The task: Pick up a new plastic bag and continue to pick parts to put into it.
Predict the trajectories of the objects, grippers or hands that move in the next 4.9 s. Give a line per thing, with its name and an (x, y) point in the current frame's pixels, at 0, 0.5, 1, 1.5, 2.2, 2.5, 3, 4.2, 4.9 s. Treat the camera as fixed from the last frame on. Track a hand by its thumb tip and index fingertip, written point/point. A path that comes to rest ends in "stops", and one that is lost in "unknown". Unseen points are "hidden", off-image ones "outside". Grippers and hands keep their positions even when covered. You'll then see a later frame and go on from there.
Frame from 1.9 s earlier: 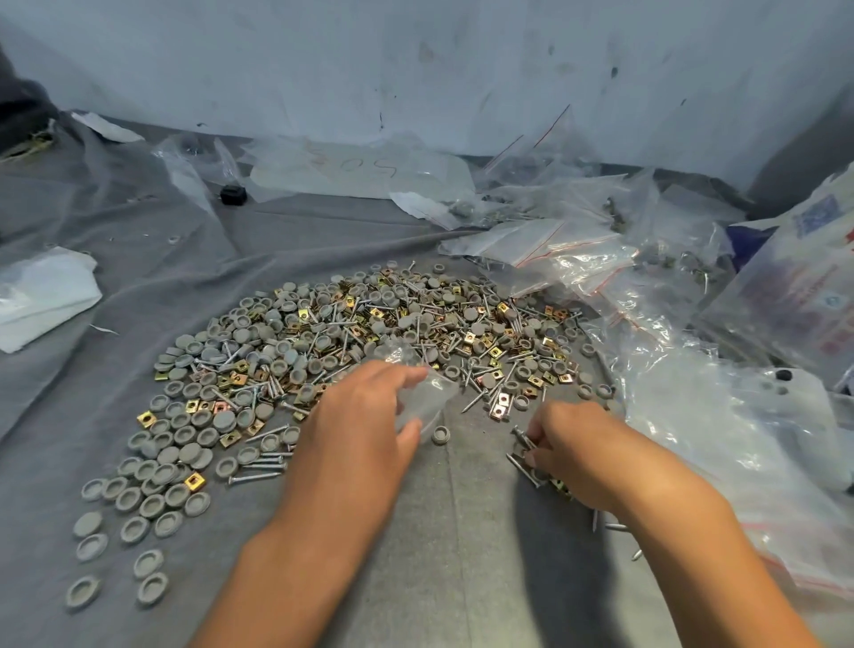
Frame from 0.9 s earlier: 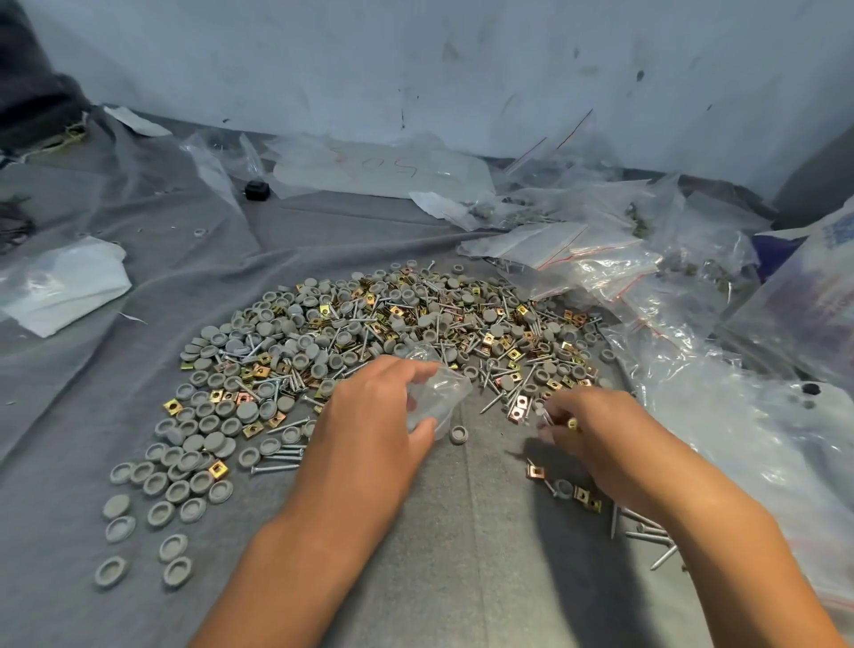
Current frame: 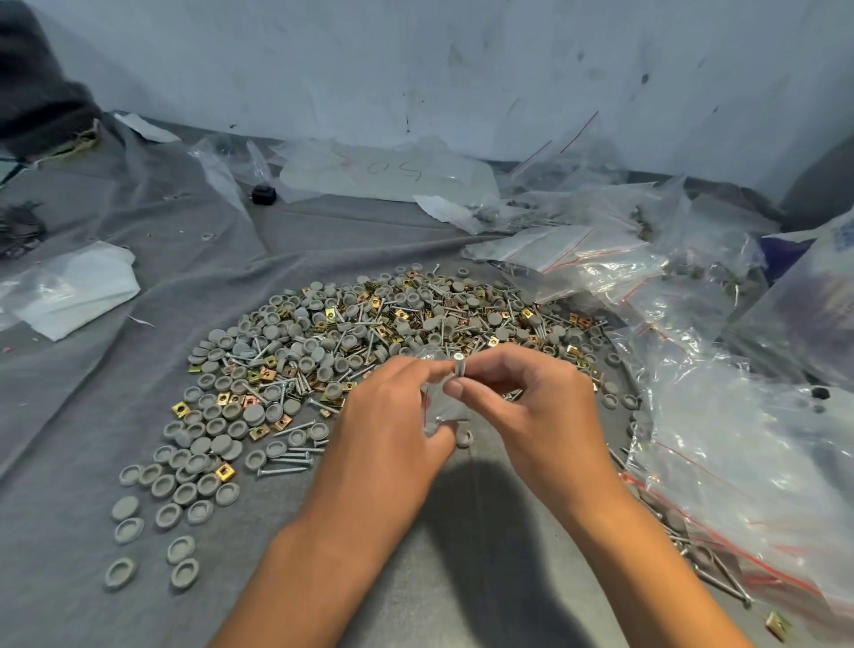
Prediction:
clear zip bag: (440, 404) (439, 396) (424, 351) (424, 348) (399, 347) (413, 357) (376, 318) (398, 354) (388, 345)
grey plastic cap: (463, 438) (463, 438) (463, 438) (463, 438) (414, 435) hidden hidden hidden hidden
left hand: (458, 423)/(458, 361) (458, 413)/(457, 350) (406, 368)/(419, 312) (404, 370)/(419, 298) (378, 373)/(387, 290) (410, 389)/(420, 302) (361, 344)/(345, 261) (407, 392)/(407, 300) (392, 366)/(394, 292)
right hand: (441, 386)/(448, 376) (450, 380)/(457, 356) (499, 337)/(510, 325) (469, 379)/(474, 362) (412, 426)/(409, 420) (420, 360)/(439, 346) (406, 410)/(415, 401) (435, 333)/(426, 316) (476, 314)/(478, 307)

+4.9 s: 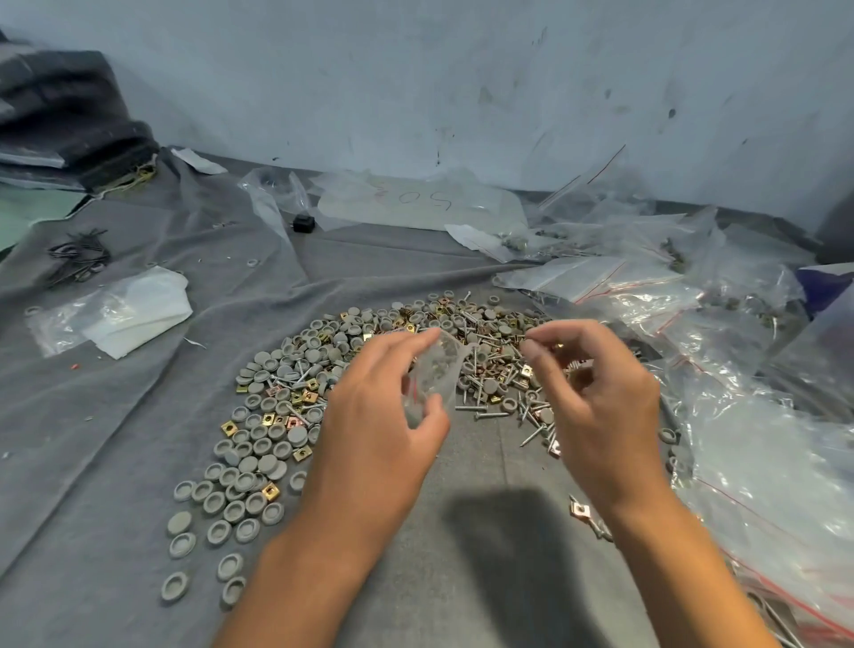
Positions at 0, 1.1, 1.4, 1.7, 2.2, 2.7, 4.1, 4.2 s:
clear zip bag: (434, 374) (426, 389) (424, 392) (428, 391) (363, 352) (358, 360) (329, 391) (330, 390)
left hand: (437, 395)/(441, 324) (445, 414)/(432, 346) (445, 413)/(438, 346) (432, 402)/(441, 339) (329, 348)/(329, 299) (325, 356)/(326, 306) (275, 360)/(290, 332) (282, 360)/(292, 331)
right hand: (520, 347)/(522, 340) (496, 362)/(498, 364) (435, 377)/(439, 371) (446, 378)/(449, 356) (493, 389)/(486, 373) (469, 408)/(470, 394) (467, 379)/(467, 378) (466, 372)/(464, 367)

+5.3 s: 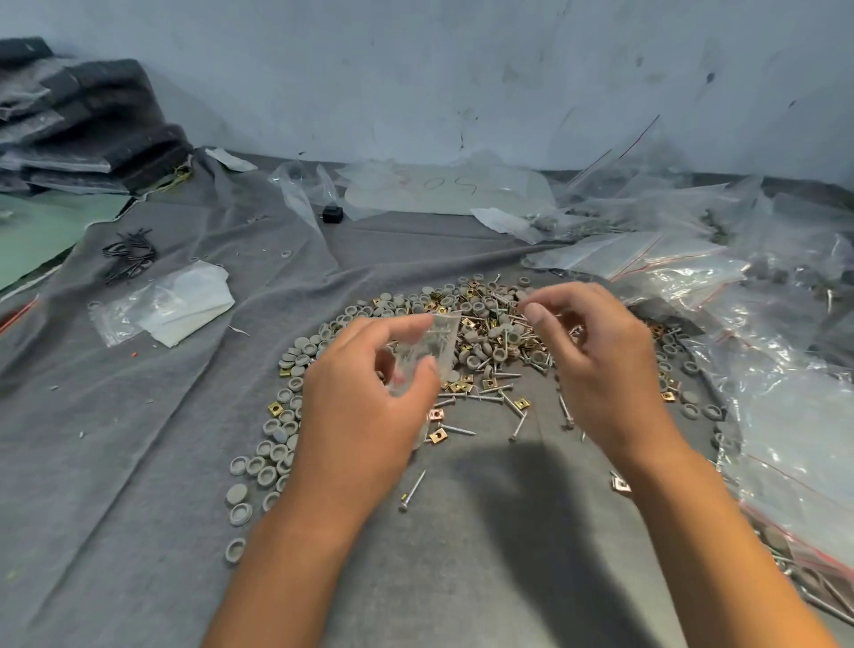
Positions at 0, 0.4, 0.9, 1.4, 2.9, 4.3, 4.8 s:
clear zip bag: (424, 354) (387, 356) (403, 364) (407, 362) (409, 362) (427, 357) (448, 390)
left hand: (429, 358)/(436, 318) (354, 330)/(377, 300) (380, 341)/(402, 311) (383, 343)/(405, 311) (393, 342)/(406, 304) (434, 358)/(444, 321) (446, 369)/(453, 323)
right hand: (525, 309)/(518, 304) (516, 403)/(516, 399) (470, 389)/(447, 375) (476, 398)/(475, 388) (451, 414)/(453, 404) (442, 331)/(452, 325) (499, 333)/(500, 321)

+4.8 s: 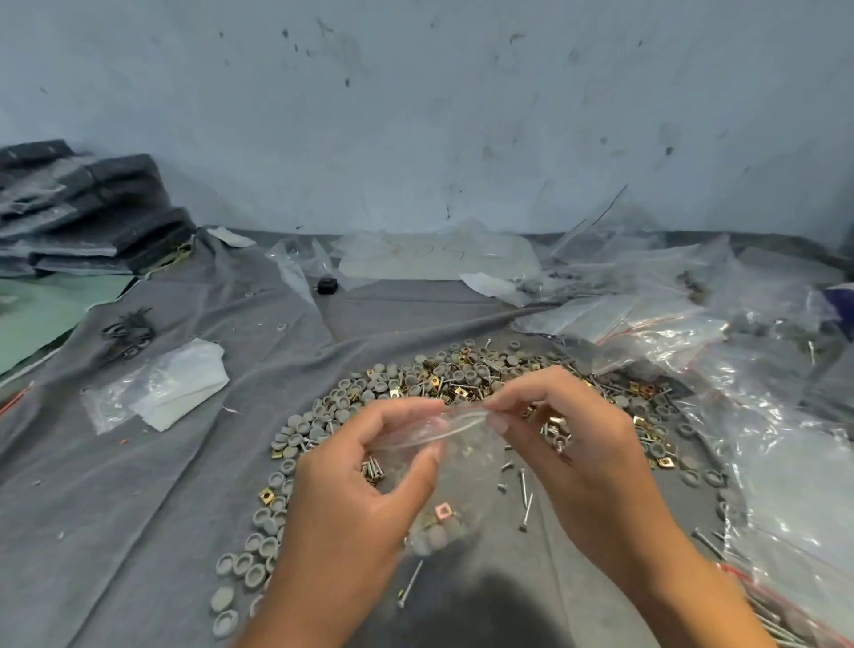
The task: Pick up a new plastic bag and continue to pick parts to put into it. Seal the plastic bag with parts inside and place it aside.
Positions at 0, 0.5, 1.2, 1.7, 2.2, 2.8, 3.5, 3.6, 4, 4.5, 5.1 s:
clear zip bag: (440, 478) (494, 476) (521, 494) (514, 500) (522, 508) (530, 496) (526, 495) (525, 496) (523, 504) (522, 510) (523, 513)
left hand: (438, 456)/(442, 409) (490, 463)/(473, 411) (542, 477)/(508, 410) (521, 472)/(509, 416) (539, 483)/(516, 425) (484, 471)/(460, 409) (499, 478)/(473, 427) (496, 473)/(469, 431) (519, 484)/(491, 431) (528, 476)/(495, 436) (533, 498)/(488, 439)
right hand: (489, 415)/(488, 404) (535, 432)/(543, 411) (543, 464)/(552, 417) (548, 449)/(552, 457) (530, 461)/(526, 467) (580, 446)/(571, 451) (553, 447)/(549, 448) (548, 461)/(547, 439) (529, 461)/(544, 441) (517, 472)/(544, 431) (562, 474)/(570, 425)

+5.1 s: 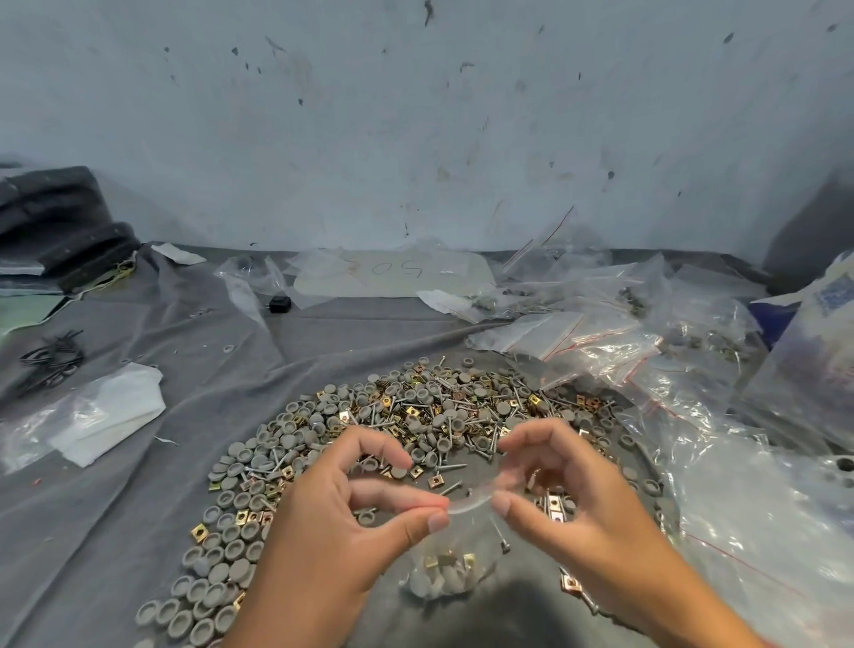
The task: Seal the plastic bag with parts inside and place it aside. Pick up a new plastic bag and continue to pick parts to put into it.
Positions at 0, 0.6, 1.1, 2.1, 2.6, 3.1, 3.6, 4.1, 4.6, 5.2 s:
clear zip bag: (451, 544) (454, 345) (547, 330) hidden hidden hidden hidden hidden hidden hidden
clear zip bag: hidden hidden hidden outside outside (440, 436) (390, 459) (410, 495) (325, 432) (356, 482)
silver screw: (403, 547) (403, 547) (403, 547) (403, 547) (403, 547) (403, 547) (403, 547) (403, 547) (400, 550) (431, 508)
left hand: (461, 528)/(417, 469) (344, 410)/(334, 400) (351, 433)/(349, 402) (426, 463)/(418, 428) (425, 460)/(417, 436) (418, 435)/(424, 431) (388, 437)/(350, 414) (407, 487)/(404, 450) (263, 443)/(306, 428) (358, 499)/(355, 494)
right hand: (491, 501)/(500, 449) (461, 269)/(474, 258) (572, 327)/(575, 331) (782, 505)/(778, 495) (809, 421)/(808, 379) (521, 397)/(478, 406) (436, 457)/(448, 433) (421, 455)/(447, 442) (404, 538)/(404, 529) (445, 505)/(438, 487)

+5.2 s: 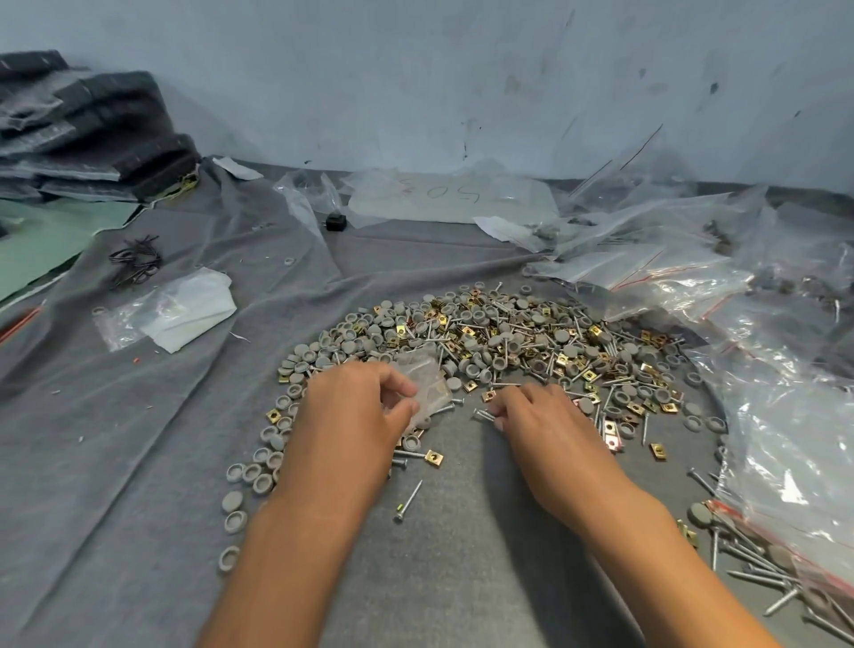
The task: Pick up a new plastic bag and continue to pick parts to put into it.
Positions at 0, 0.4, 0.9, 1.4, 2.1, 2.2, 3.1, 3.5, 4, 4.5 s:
clear zip bag: (418, 383) (442, 397) (432, 382) (409, 360) (429, 372) (433, 373) (436, 372) (436, 374) (444, 382) (441, 380)
silver screw: (486, 417) (463, 358) hidden hidden hidden hidden hidden hidden hidden hidden
silver screw: hidden hidden (498, 406) (490, 412) (508, 351) (491, 337) hidden hidden hidden hidden
silver screw: (524, 423) (524, 423) (524, 423) (524, 423) (524, 423) (524, 423) (524, 424) (523, 421) (506, 350) hidden
left hand: (418, 399)/(417, 393) (461, 419)/(448, 367) (450, 397)/(441, 349) (430, 375)/(414, 323) (449, 390)/(434, 336) (452, 392)/(439, 335) (460, 391)/(440, 331) (461, 392)/(441, 332) stops
right hand: (499, 417)/(493, 401) (455, 369)/(456, 366) (494, 348)/(487, 326) (495, 403)/(500, 392) (511, 358)/(497, 348) (493, 342)/(479, 338) (510, 422)/(541, 420) (548, 419)/(537, 414) (503, 350)/(489, 341) (464, 355)/(456, 344)

